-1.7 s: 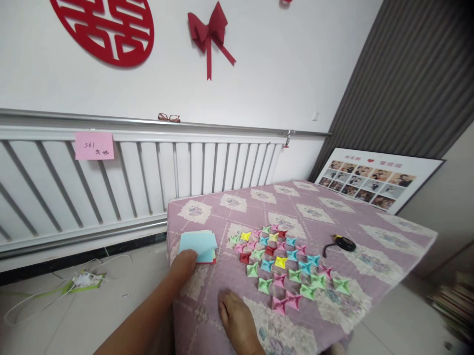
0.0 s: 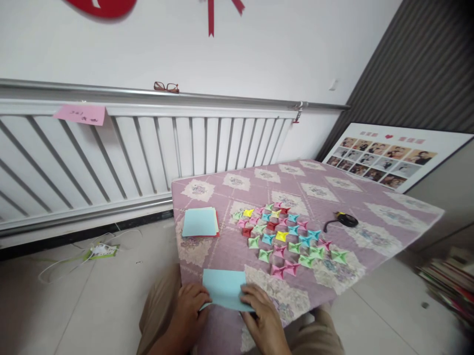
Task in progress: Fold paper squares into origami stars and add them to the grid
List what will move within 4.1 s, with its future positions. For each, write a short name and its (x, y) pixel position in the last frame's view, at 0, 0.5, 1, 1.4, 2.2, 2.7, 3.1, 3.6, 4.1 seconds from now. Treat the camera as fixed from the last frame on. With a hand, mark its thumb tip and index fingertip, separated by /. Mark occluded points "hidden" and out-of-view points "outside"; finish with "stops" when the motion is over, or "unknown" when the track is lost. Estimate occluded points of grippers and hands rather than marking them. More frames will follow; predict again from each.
left hand: (206, 304)/(212, 306) (203, 294)/(203, 298) (206, 287)/(202, 295) (206, 286)/(202, 292) (206, 281)/(202, 287) (206, 281)/(201, 287) (205, 284)/(201, 282) (222, 303)/(233, 299) (221, 303)/(223, 299)
right hand: (246, 309)/(239, 302) (246, 297)/(246, 306) (244, 291)/(247, 302) (243, 290)/(245, 292) (244, 285)/(245, 281) (244, 286)/(246, 284) (244, 288)/(247, 285) (247, 289)/(248, 285) (228, 310)/(224, 295)

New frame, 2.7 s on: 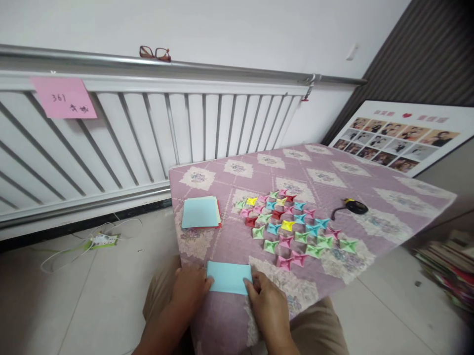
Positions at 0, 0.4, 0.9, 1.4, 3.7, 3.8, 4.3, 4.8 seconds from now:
light blue paper square: (229, 278) (228, 278) (233, 280) (234, 280) (230, 285) (230, 281) (230, 279) (232, 287)
left hand: (209, 276)/(204, 280) (208, 279)/(204, 276) (227, 299)/(238, 293) (225, 297)/(228, 293) unknown
right hand: (250, 280)/(251, 277) (250, 282)/(253, 278) (254, 284)/(254, 279) (234, 305)/(229, 290) (242, 324)/(244, 293) (243, 322)/(244, 293) (245, 316)/(243, 290) (245, 310)/(243, 293)

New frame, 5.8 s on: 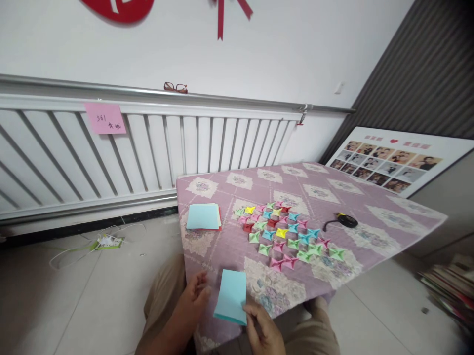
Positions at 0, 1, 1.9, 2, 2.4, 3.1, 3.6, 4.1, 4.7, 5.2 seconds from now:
left hand: (210, 290)/(210, 276) (225, 305)/(228, 311) (212, 299)/(212, 303) (213, 298)/(213, 303) (215, 290)/(212, 299) (216, 291)/(212, 298) (216, 290)/(212, 298) (216, 290)/(212, 296) (225, 304)/(230, 302) (229, 308)/(230, 305)
right hand: (245, 314)/(240, 309) (244, 315)/(244, 327) (240, 307)/(236, 305) (237, 305)/(235, 305) (237, 298)/(238, 306) (239, 300)/(238, 308) (238, 299)/(236, 301) (238, 299)/(237, 302) (241, 299)/(240, 299) (237, 309)/(231, 293)

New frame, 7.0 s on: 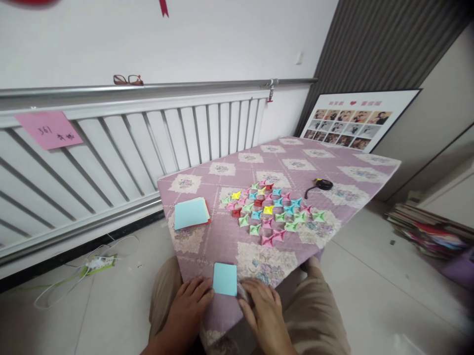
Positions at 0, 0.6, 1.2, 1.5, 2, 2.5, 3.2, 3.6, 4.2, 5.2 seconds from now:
light blue paper square: (225, 279) (232, 270) (227, 287) (228, 286) (227, 286) (228, 286) (231, 289) (227, 293) (228, 314) (229, 318)
left hand: (201, 297)/(214, 292) (198, 297)/(202, 283) (206, 303)/(218, 303) (211, 303)/(223, 297) (213, 308)/(222, 302) (225, 334)/(227, 302) (232, 306)/(229, 275) (223, 286)/(222, 267) (229, 287)/(228, 301) (231, 290)/(230, 307)
right hand: (243, 299)/(239, 285) (242, 288)/(238, 289) (234, 304)/(227, 296) (232, 308)/(223, 294) (239, 280)/(239, 265) (237, 280)/(238, 266) (236, 279)/(238, 278) (235, 277)/(238, 288) (239, 283)/(243, 296) (239, 286)/(243, 302)

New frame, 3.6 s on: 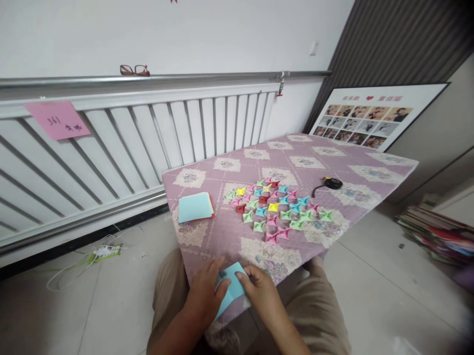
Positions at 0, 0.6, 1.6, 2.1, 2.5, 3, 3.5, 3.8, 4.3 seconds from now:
light blue paper square: (230, 287) (232, 308) (233, 311) (235, 301) (234, 306) (233, 309) (233, 311) (231, 311) (226, 305)
left hand: (226, 280)/(226, 262) (233, 282)/(231, 295) (235, 285)/(233, 301) (225, 276)/(227, 288) (219, 277)/(225, 287) (216, 280)/(223, 292) (217, 281)/(222, 293) (217, 279)/(222, 293) (211, 275)/(215, 286)
right hand: (238, 272)/(241, 284) (243, 279)/(247, 291) (244, 282)/(247, 297) (232, 287)/(230, 284) (235, 283)/(229, 285) (243, 280)/(239, 294) (248, 279)/(247, 293) (250, 279)/(246, 294) (234, 287)/(232, 301)

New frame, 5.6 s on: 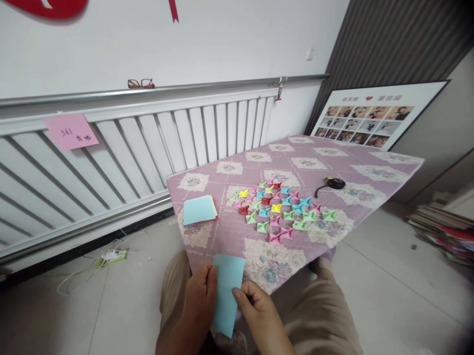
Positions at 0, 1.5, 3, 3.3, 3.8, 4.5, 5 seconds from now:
light blue paper square: (227, 292) (218, 283) (235, 284) (235, 279) (238, 277) (235, 274) (237, 269)
left hand: (212, 267)/(218, 275) (205, 258)/(207, 271) (230, 259)/(232, 268) (236, 256)/(236, 261) (235, 275)/(236, 275) (237, 332)/(241, 290) (237, 320)/(241, 291)
right hand: (233, 286)/(240, 303) (223, 313)/(233, 326) (257, 289)/(249, 279) (247, 298)/(234, 280) (245, 302)/(234, 283) (259, 285)/(253, 266) (231, 307)/(223, 270)

